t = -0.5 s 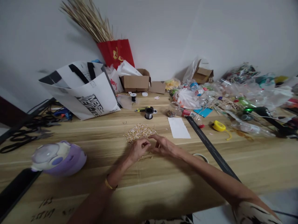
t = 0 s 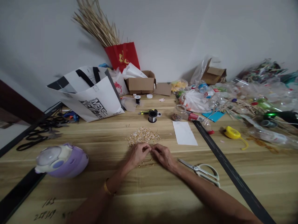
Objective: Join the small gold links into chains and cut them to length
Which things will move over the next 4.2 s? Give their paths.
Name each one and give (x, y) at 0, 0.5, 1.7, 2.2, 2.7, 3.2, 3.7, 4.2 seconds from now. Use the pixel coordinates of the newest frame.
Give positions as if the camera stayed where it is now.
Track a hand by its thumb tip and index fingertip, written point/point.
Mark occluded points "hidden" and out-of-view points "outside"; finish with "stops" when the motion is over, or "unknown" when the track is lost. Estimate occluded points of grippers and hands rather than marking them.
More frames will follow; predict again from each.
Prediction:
white-handled scissors: (201, 171) (201, 171) (195, 176) (156, 191) stops
right hand: (153, 150)/(152, 152) (152, 150)/(151, 152) (194, 176)/(185, 171) (144, 177)/(141, 170) (151, 152)/(148, 152) (151, 153)/(150, 153) (152, 152)/(150, 153) (155, 145)/(154, 146)

